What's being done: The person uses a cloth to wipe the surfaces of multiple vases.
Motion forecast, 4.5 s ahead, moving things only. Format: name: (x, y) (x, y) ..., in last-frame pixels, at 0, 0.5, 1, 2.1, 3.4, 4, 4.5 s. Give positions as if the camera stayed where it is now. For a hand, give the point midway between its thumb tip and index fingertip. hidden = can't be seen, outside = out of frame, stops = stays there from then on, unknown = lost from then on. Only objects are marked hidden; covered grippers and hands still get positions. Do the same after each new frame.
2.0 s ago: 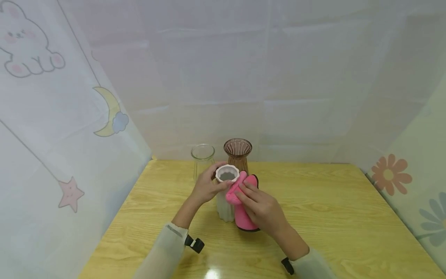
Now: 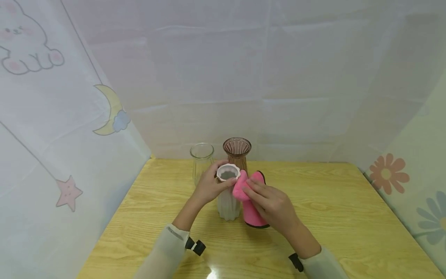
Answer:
pink cloth with black trim: (252, 199) (244, 202) (247, 218) (255, 206) (246, 219) (248, 223) (249, 199)
right hand: (251, 193) (243, 198) (241, 215) (256, 198) (239, 215) (241, 214) (248, 195)

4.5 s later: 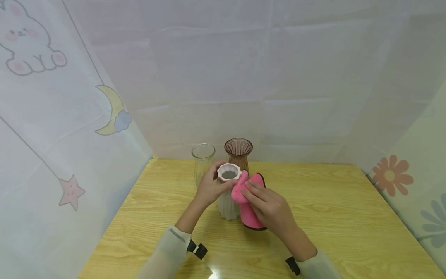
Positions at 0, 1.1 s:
pink cloth with black trim: (249, 201) (245, 216)
right hand: (249, 197) (240, 211)

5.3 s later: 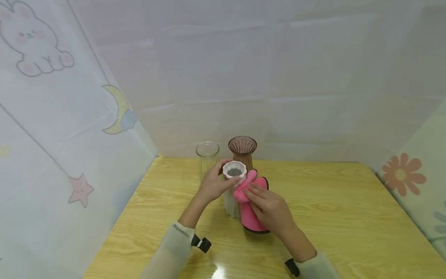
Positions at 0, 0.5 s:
pink cloth with black trim: (252, 201) (254, 211)
right hand: (251, 197) (250, 207)

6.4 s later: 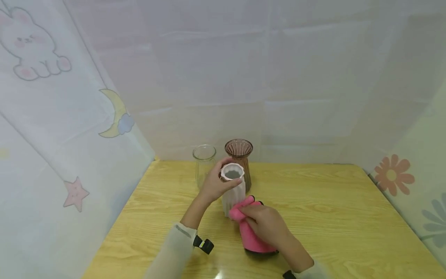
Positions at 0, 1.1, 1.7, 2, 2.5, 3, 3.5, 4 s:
pink cloth with black trim: (253, 225) (250, 207) (250, 223) (252, 226) (258, 205) (248, 202) (248, 216) (250, 225)
right hand: (245, 214) (244, 203) (240, 216) (240, 219) (255, 195) (246, 198) (242, 212) (240, 220)

